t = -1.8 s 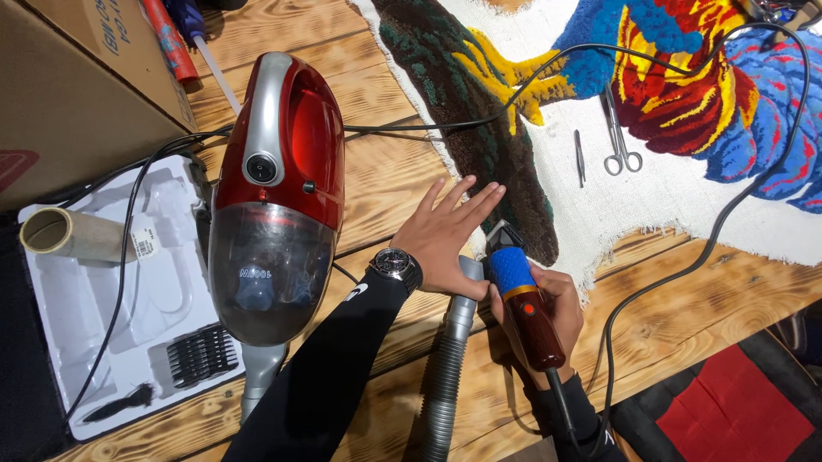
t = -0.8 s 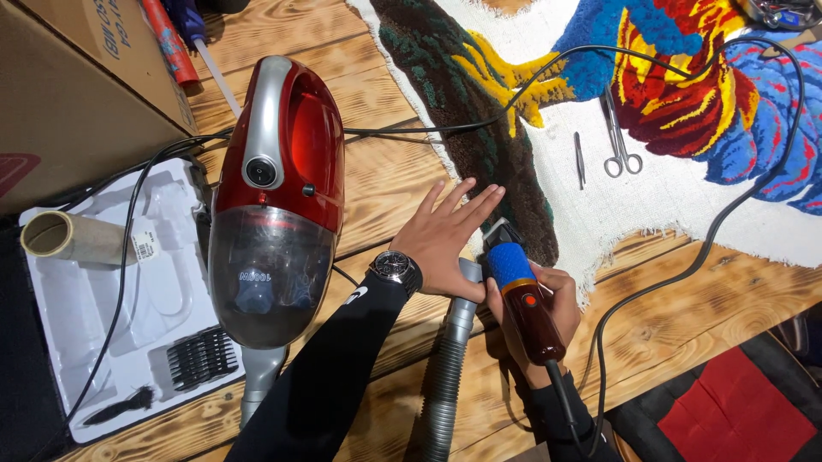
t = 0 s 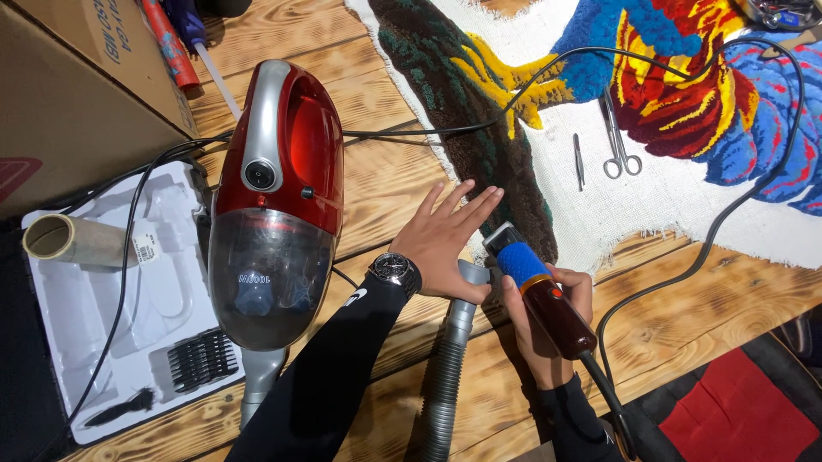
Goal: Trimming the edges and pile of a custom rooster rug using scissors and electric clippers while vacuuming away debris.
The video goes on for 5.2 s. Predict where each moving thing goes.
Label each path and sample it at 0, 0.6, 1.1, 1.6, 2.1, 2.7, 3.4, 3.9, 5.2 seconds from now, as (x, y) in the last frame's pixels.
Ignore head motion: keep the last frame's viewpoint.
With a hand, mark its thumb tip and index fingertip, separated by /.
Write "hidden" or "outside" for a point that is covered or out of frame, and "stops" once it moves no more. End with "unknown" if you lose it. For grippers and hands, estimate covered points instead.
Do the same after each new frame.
maroon and blue electric clippers: (537, 286) (540, 289) (534, 279) (549, 296) (545, 286) (534, 271) (540, 262) (543, 270) (531, 260)
right hand: (506, 284)/(548, 273) (508, 285)/(550, 276) (501, 274)/(544, 266) (517, 291)/(559, 282) (513, 283)/(556, 272) (502, 270)/(543, 259) (508, 262)/(547, 250) (511, 270)/(554, 257) (499, 259)/(542, 248)

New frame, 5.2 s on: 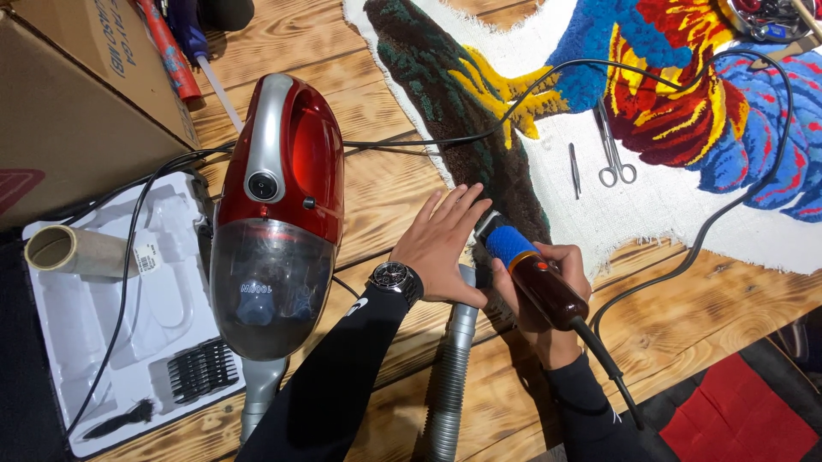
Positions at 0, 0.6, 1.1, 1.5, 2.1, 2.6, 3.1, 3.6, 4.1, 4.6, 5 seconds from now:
maroon and blue electric clippers: (527, 266) (640, 240) (627, 190) (577, 154) (583, 156) (584, 155) (583, 156) (583, 156) (581, 153) (583, 156) (584, 171)
grey vacuum hose with nozzle: (460, 330) (456, 333) (468, 321) (438, 264) (473, 258) (417, 275) (478, 245) (430, 227) (476, 251) (429, 277) (409, 290)
left hand: (477, 297)/(483, 198) (487, 300)/(471, 194) (490, 314)/(457, 282) (455, 257)/(423, 242) (489, 261)/(467, 244) (436, 290)/(411, 265) (490, 254)/(465, 218) (456, 240)/(429, 205) (485, 266)/(475, 235) (441, 291)/(426, 261) (424, 299)/(402, 264)
right hand: (495, 264)/(537, 253) (660, 222)/(629, 212) (641, 166)/(613, 177) (569, 149)/(531, 143) (569, 148)/(536, 142) (569, 148)/(538, 142) (571, 148)/(536, 143) (567, 148)/(537, 143) (570, 146)/(537, 142) (569, 149)/(540, 144) (587, 142)/(544, 154)

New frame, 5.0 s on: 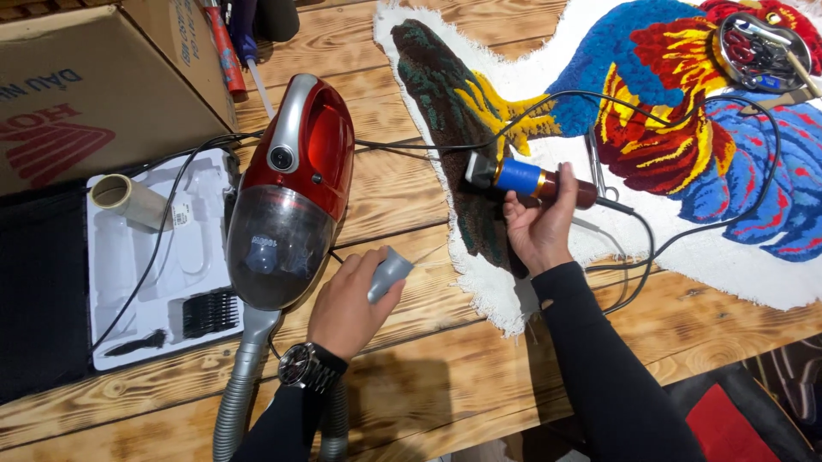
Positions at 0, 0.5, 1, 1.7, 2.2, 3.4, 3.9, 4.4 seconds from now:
maroon and blue electric clippers: (536, 182) (539, 198) (515, 231) (509, 228) (623, 227) (625, 255) stops
steel scissors: (596, 164) (596, 164) (596, 164) (596, 164) (596, 164) (581, 173) (516, 252) (480, 293)
grey vacuum hose with nozzle: (387, 275) (420, 263) (422, 261) (423, 258) (425, 258) (440, 266) stops
left hand: (398, 284)/(384, 252) (426, 276)/(417, 247) (430, 273)/(422, 244) (431, 270)/(422, 241) (435, 269)/(424, 235) (446, 286)/(443, 244) (447, 288)/(446, 246) (445, 282)/(440, 244)
right hand: (564, 167)/(530, 176) (549, 185)/(535, 193) (493, 235)/(500, 227) (486, 235)/(493, 224) (637, 199)/(618, 214) (588, 190)/(608, 187) (532, 255)/(514, 269) (486, 321)/(485, 321)

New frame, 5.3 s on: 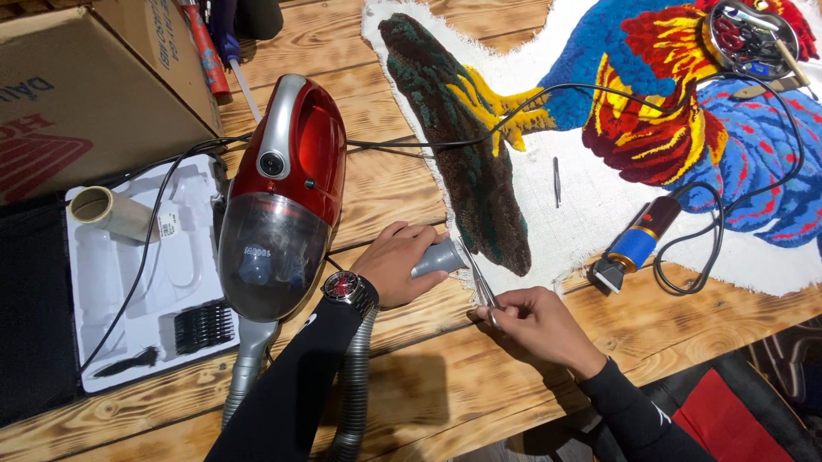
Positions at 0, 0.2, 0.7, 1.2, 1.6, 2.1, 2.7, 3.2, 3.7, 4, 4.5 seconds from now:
steel scissors: (480, 284) (479, 283) (477, 280) (477, 286) (495, 295) (499, 300) (490, 296) (491, 298) stops
grey vacuum hose with nozzle: (438, 259) (436, 258) (436, 256) (435, 257) (420, 255) (454, 278) (442, 274) stops
left hand: (445, 275)/(438, 243) (444, 275)/(438, 245) (445, 273)/(434, 246) (445, 272)/(435, 246) (431, 268)/(420, 239) (459, 294)/(453, 260) (452, 290)/(445, 260) (452, 290)/(445, 259) (453, 291)/(445, 258) (454, 290)/(445, 260) (456, 284)/(444, 255)
right hand: (484, 312)/(485, 322) (480, 313)/(491, 328) (475, 309)/(491, 322) (476, 314)/(505, 331) (501, 329)/(517, 337) (505, 334)/(521, 347) (494, 327)/(517, 339) (497, 330)/(526, 344) (496, 327)/(526, 343) (494, 328)/(528, 343) (514, 329)/(532, 339)

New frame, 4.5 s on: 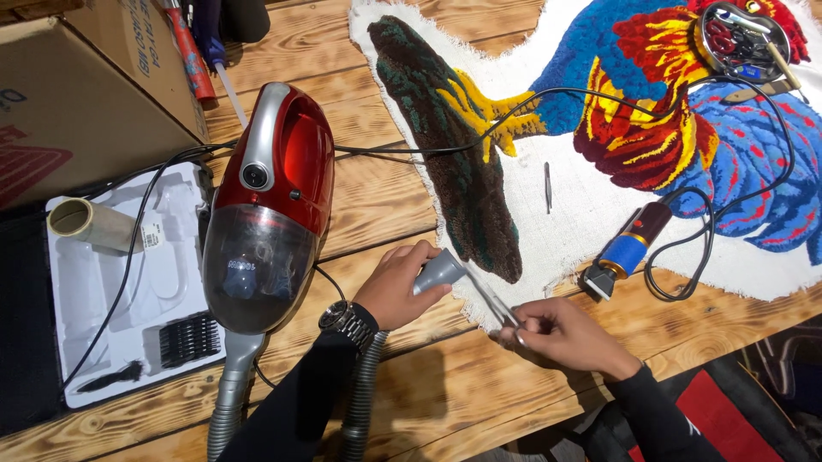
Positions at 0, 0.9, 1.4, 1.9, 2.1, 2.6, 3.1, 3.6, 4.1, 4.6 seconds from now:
steel scissors: (492, 303) (564, 281) (574, 259) (523, 287) (518, 289) (516, 279) (515, 281) (517, 278) (521, 276) (529, 295)
grey vacuum hose with nozzle: (437, 272) (456, 229) (517, 204) (495, 216) (488, 221) (479, 225) stops
left hand: (450, 288)/(438, 258) (469, 243)/(448, 208) (523, 221)/(509, 180) (500, 230)/(496, 188) (493, 235)/(491, 195) (487, 239)/(481, 200) stops
right hand: (508, 332)/(526, 342) (575, 315)/(564, 319) (583, 285)/(587, 291) (536, 308)/(534, 316) (527, 312)/(531, 322) (527, 301)/(528, 309) (532, 299)/(530, 316) (528, 295)/(532, 313) (537, 292)/(546, 315) (543, 326)/(554, 326)

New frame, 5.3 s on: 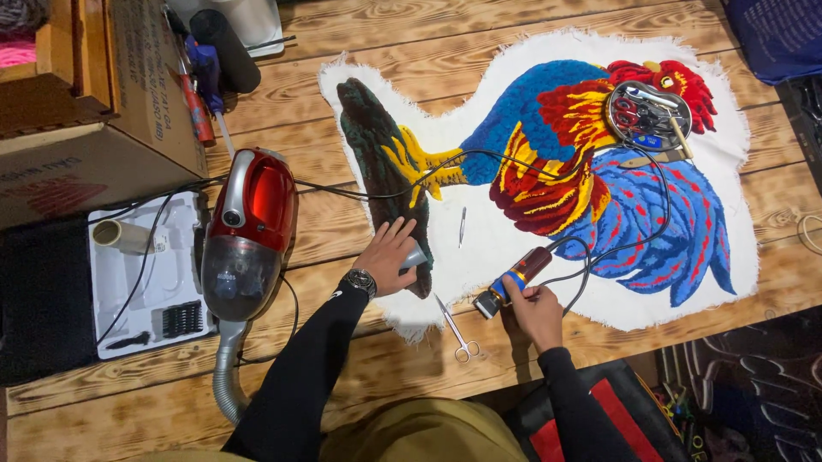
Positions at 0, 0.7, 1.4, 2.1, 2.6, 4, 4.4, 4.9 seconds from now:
maroon and blue electric clippers: (514, 280) (494, 195) (463, 168) (457, 175) stops
right hand: (506, 280)/(521, 301) (527, 191)/(498, 212) (461, 188)/(464, 192) (454, 195)/(456, 197) stops

